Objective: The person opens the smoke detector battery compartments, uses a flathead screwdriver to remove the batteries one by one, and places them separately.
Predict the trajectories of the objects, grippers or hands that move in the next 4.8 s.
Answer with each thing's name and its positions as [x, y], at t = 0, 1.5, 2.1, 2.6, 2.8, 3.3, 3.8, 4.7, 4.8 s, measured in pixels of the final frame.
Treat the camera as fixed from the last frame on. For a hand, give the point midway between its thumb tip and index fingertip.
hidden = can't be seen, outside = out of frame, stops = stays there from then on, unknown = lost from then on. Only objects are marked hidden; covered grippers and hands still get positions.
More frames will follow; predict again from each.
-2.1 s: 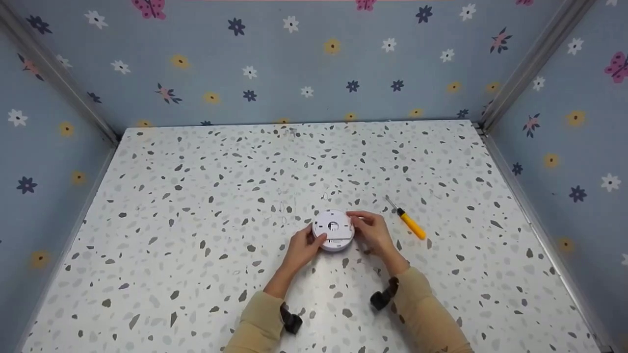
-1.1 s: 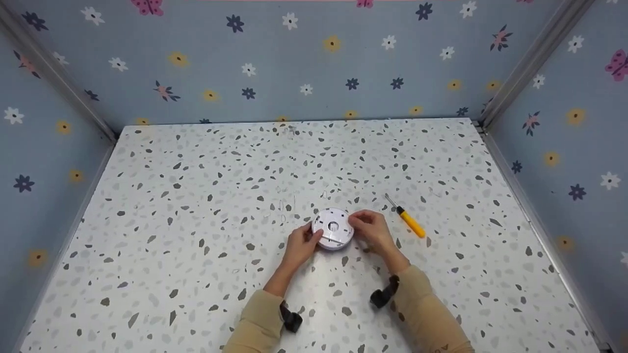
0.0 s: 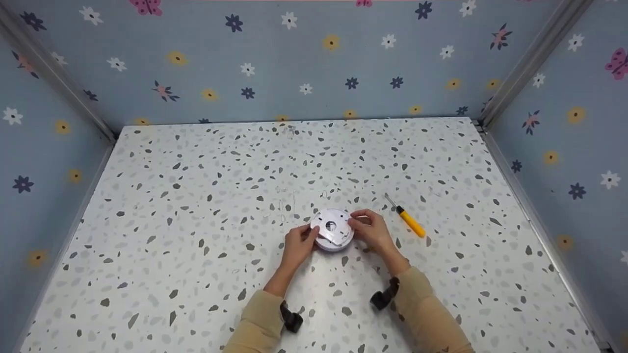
white plastic mounting plate: [331, 226] [331, 228] [333, 229] [334, 227] [337, 224] [347, 217] stops
left hand: [310, 220] [308, 221] [308, 220] [308, 212] [310, 209] [319, 207] [313, 212] [313, 235] [314, 238]
right hand: [343, 213] [337, 217] [340, 220] [344, 218] [348, 215] [358, 210] stops

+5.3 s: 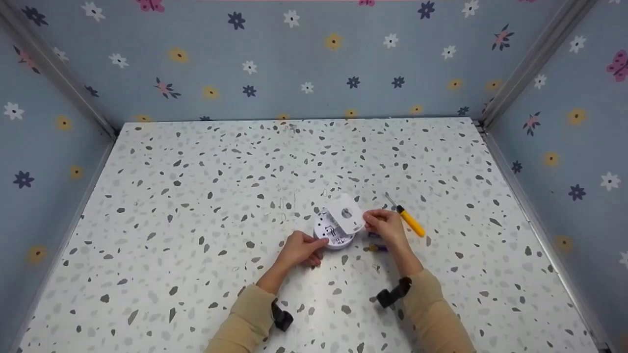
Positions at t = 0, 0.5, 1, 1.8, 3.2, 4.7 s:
white plastic mounting plate: [345, 213] [343, 215] [338, 222] stops
left hand: [318, 242] [311, 222] [310, 226] [314, 233] [310, 220] [313, 223]
right hand: [357, 209] [354, 212] [349, 217] stops

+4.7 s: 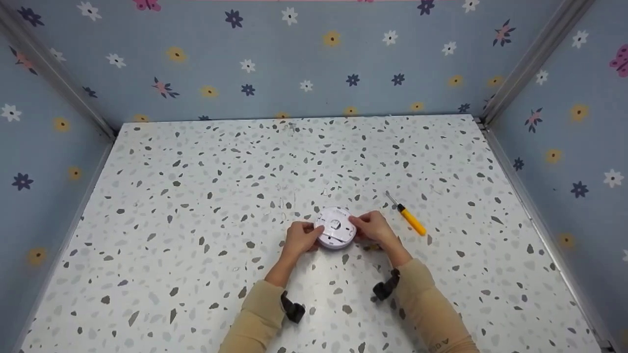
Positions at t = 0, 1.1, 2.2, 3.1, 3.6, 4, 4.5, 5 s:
white round smoke detector: [335, 230] [335, 231] [334, 230] [332, 220] stops
left hand: [313, 222] [312, 224] [309, 222] [308, 213] [307, 207] [308, 207] [309, 209] [311, 212]
right hand: [345, 216] [347, 215] [345, 218] [343, 211] [343, 205] [344, 204] [343, 206] [343, 209]

